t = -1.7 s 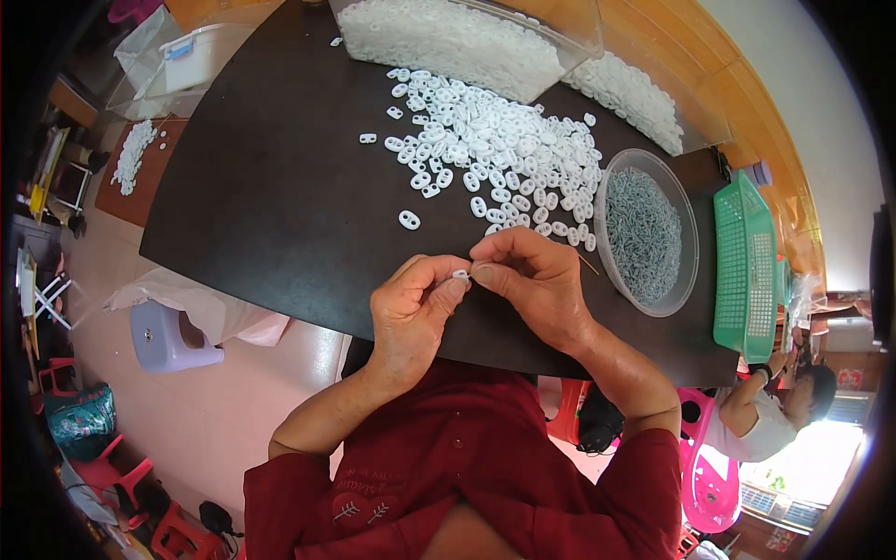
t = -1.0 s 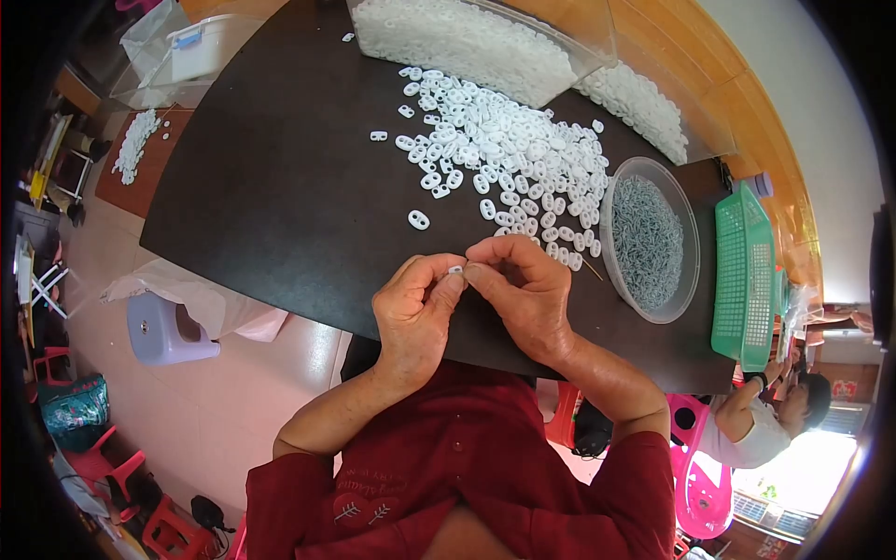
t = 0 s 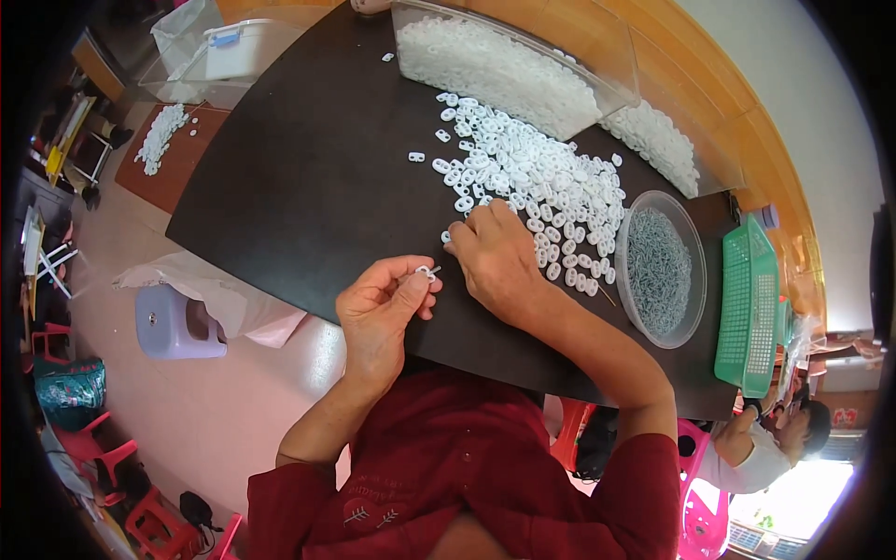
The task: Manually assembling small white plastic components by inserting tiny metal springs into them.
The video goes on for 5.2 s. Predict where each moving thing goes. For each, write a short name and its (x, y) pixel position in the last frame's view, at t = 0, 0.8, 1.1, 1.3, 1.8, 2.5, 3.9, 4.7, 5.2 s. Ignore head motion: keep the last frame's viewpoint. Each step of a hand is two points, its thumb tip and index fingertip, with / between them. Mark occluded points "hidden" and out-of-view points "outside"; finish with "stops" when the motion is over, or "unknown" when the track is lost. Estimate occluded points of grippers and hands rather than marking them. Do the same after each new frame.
white plastic cord-lock insert: (424, 273) (470, 268) (478, 270) (485, 274) (487, 282) (489, 284) (487, 282) (494, 287) (496, 290)
white oval two-hole shell: (447, 237) (493, 272) (504, 275) (509, 276) (514, 272) (508, 268) (495, 275) stops
tiny metal spring: (435, 269) (481, 264) (489, 267) (494, 272) (499, 275) (499, 278) hidden hidden hidden
left hand: (421, 274)/(428, 263) (466, 264)/(474, 257) (473, 267)/(481, 262) (476, 269)/(483, 265) (487, 285)/(488, 267) (493, 293)/(487, 263) (490, 287)/(491, 260) (486, 282)/(489, 260) (487, 290)/(490, 262)
right hand: (453, 249)/(456, 231) (503, 273)/(500, 258) (509, 277)/(502, 262) (515, 277)/(507, 263) (524, 273)/(515, 261) (520, 268)/(514, 257) (508, 279)/(502, 267) (494, 295)/(504, 265) (495, 302)/(503, 269)

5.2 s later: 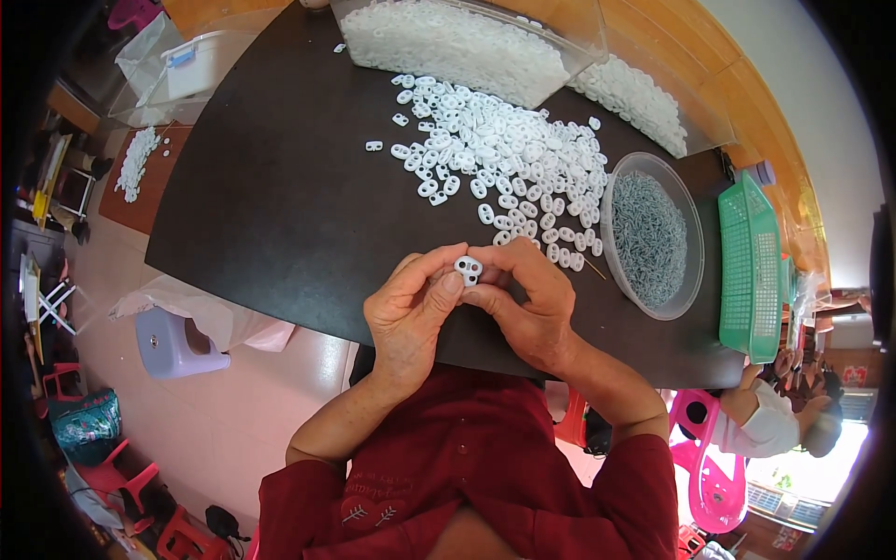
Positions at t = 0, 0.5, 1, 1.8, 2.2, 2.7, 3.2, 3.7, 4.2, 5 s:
white plastic cord-lock insert: (468, 277) (464, 286) (460, 284) (462, 289) (465, 293) (474, 289) (687, 103) hidden hidden hidden
white oval two-hole shell: (469, 266) (464, 278) (460, 273) (462, 283) (465, 289) (474, 286) (687, 101) hidden hidden hidden
white oval two-hole shell: hidden hidden hidden hidden (506, 257) (506, 257) (506, 257) (506, 257) (496, 241) (485, 266)
left hand: (458, 279)/(459, 248) (453, 285)/(458, 263) (443, 280)/(451, 260) (447, 288)/(454, 263) (452, 294)/(460, 274) (459, 288)/(467, 269) (460, 277)/(462, 248) (464, 273)/(468, 253) (484, 271)/(505, 263) (470, 270)/(477, 250)
right hand: (470, 290)/(473, 254) (468, 295)/(472, 265) (460, 298)/(465, 262) (460, 300)/(470, 267) (460, 302)/(475, 275) (471, 295)/(483, 272) (692, 104)/(691, 97) (593, 174)/(593, 164) (634, 223)/(637, 213) (611, 240)/(610, 232)

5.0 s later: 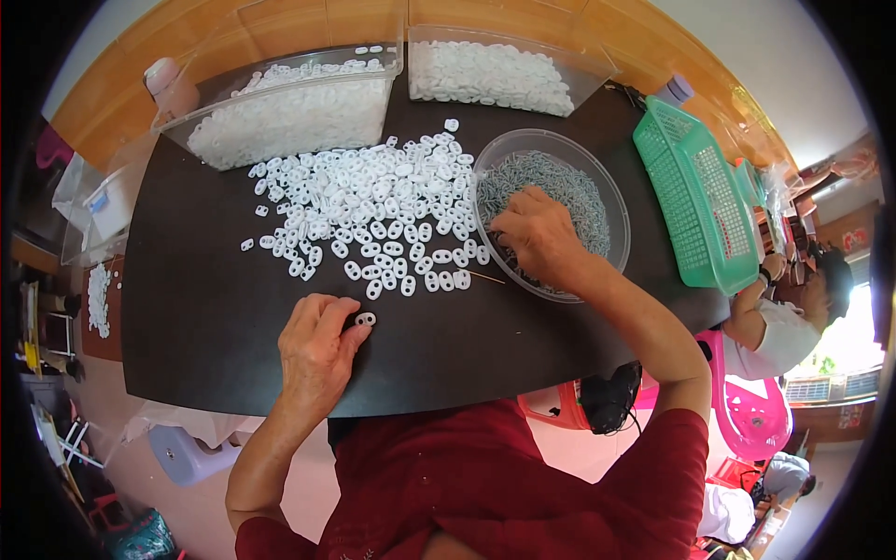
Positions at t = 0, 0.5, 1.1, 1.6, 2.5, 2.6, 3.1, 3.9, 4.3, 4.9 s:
white plastic cord-lock insert: (307, 273) (307, 273) (307, 273) (316, 290) (338, 325) stops
left hand: (358, 326)/(353, 308) (352, 328)/(345, 313) (300, 293)/(296, 285) (317, 286)/(313, 279) (338, 316)/(336, 312) (336, 321)/(341, 315) (339, 332)/(343, 322) (339, 328)/(350, 324) (341, 329)/(350, 325) (336, 326)/(342, 319)
right hand: (508, 236)/(502, 229) (507, 237)/(511, 240) (518, 223)/(516, 224) (530, 221)/(524, 216) (419, 307)/(406, 298) (400, 317)/(388, 306) (364, 331)/(356, 319) (363, 334)/(357, 316) (360, 333)/(356, 316) (358, 334)/(350, 309)

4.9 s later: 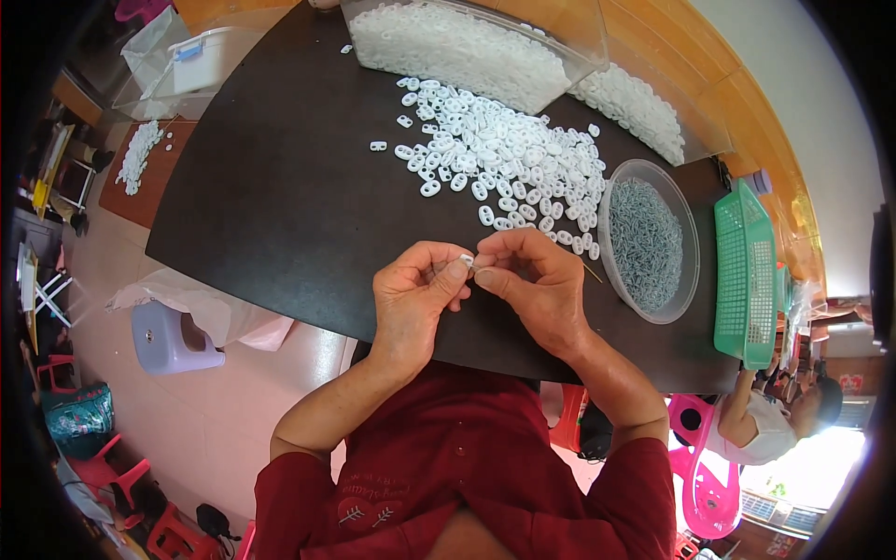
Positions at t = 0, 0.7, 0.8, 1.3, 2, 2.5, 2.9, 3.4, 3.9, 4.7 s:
white plastic cord-lock insert: (466, 260) (461, 266) (457, 264) (438, 249) (452, 262) (459, 264) stops
white oval two-hole shell: hidden hidden hidden (482, 266) (488, 243) (476, 245) (473, 247) (473, 246) (471, 251) (464, 257)
tiny metal spring: (475, 267) (462, 258) (460, 257) (450, 250) (462, 255) (468, 257) (465, 258) (465, 257) hidden hidden
left hand: (461, 261)/(465, 256) (462, 270)/(465, 255) (460, 268)/(462, 253) (434, 249)/(438, 239) (450, 262)/(455, 250) (457, 265)/(459, 253) (456, 265)/(458, 252) (455, 266)/(458, 253) (458, 268)/(459, 252) (456, 265)/(462, 241)
right hand: (480, 276)/(482, 249) (477, 269)/(478, 253) (475, 267)/(475, 251) (499, 270)/(492, 251) (497, 250)/(492, 235) (489, 247)/(480, 235) (484, 250)/(478, 235) (485, 254)/(481, 235) (483, 258)/(480, 243) (472, 280)/(470, 243)

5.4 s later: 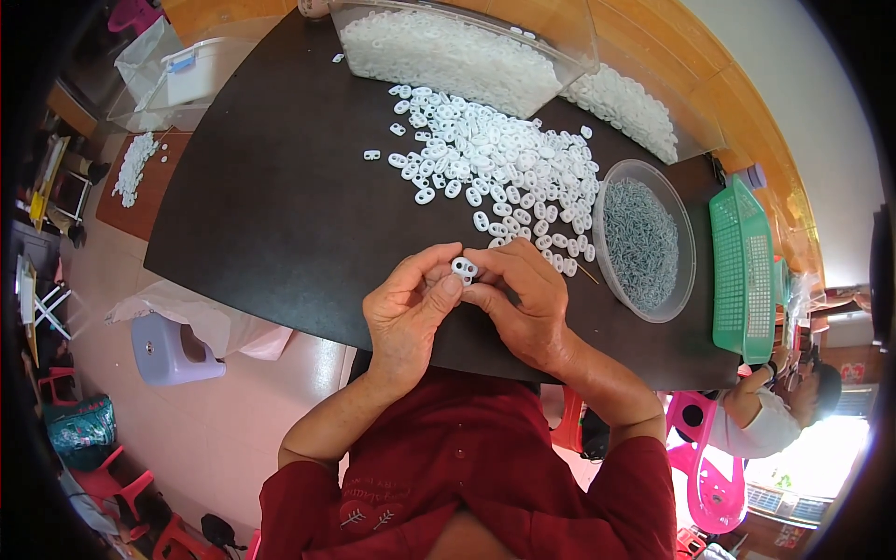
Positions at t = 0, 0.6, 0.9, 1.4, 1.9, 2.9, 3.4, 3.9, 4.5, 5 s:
white plastic cord-lock insert: (463, 276) (460, 284) (456, 282) (455, 284) (456, 286) (453, 292) (456, 293) (456, 290) (591, 183) hidden
white oval two-hole shell: (465, 267) (461, 277) (456, 275) (455, 277) (456, 282) (453, 287) (456, 289) (456, 287) (591, 180) hidden
left hand: (454, 278)/(457, 249) (451, 284)/(454, 261) (445, 282)/(449, 259) (444, 281)/(447, 262) (443, 287)/(449, 272) (437, 288)/(444, 280) (439, 289)/(448, 282) (438, 286)/(447, 280) (461, 341)/(468, 326) outside
right hand: (469, 287)/(471, 255) (464, 291)/(470, 259) (460, 294)/(466, 263) (456, 292)/(463, 262) (458, 293)/(465, 264) (452, 301)/(462, 272) (453, 301)/(464, 272) (454, 297)/(463, 270) (592, 197)/(600, 177) (671, 97)/(673, 87)

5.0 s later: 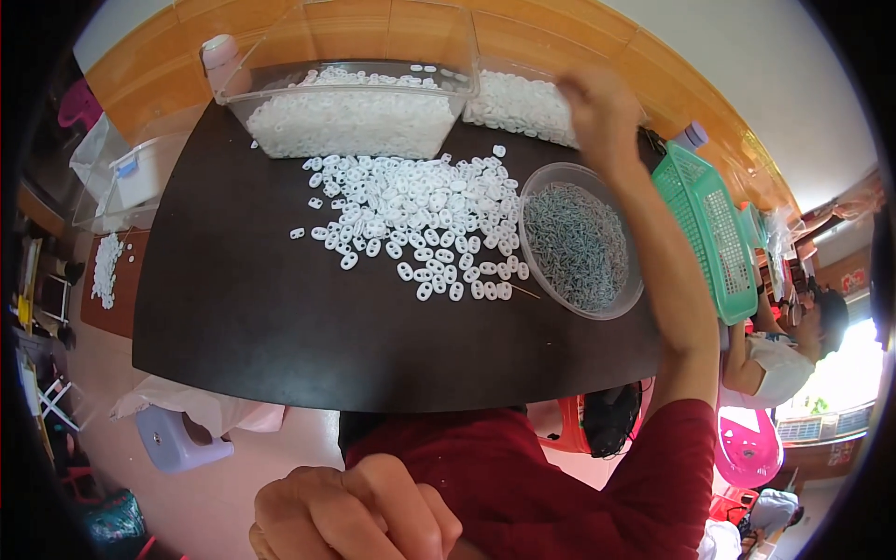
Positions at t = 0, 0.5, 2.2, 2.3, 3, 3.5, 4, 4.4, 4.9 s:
white assembled cord lock: (498, 150) (495, 153) (408, 322) (408, 322) (408, 327) (402, 323) (560, 68) hidden hidden
left hand: outside outside (396, 321)/(387, 305) (394, 320)/(388, 306) (395, 326)/(396, 320) (393, 325)/(386, 308) (403, 349)/(401, 334) (398, 347)/(401, 336) (390, 342)/(395, 334)
right hand: (561, 86)/(562, 75) (505, 153)/(492, 144) (423, 319)/(414, 305) (422, 321)/(411, 309) (410, 309)/(413, 323) (406, 310)/(402, 319) (570, 69)/(569, 69) (541, 112)/(539, 101) (463, 261)/(459, 252)

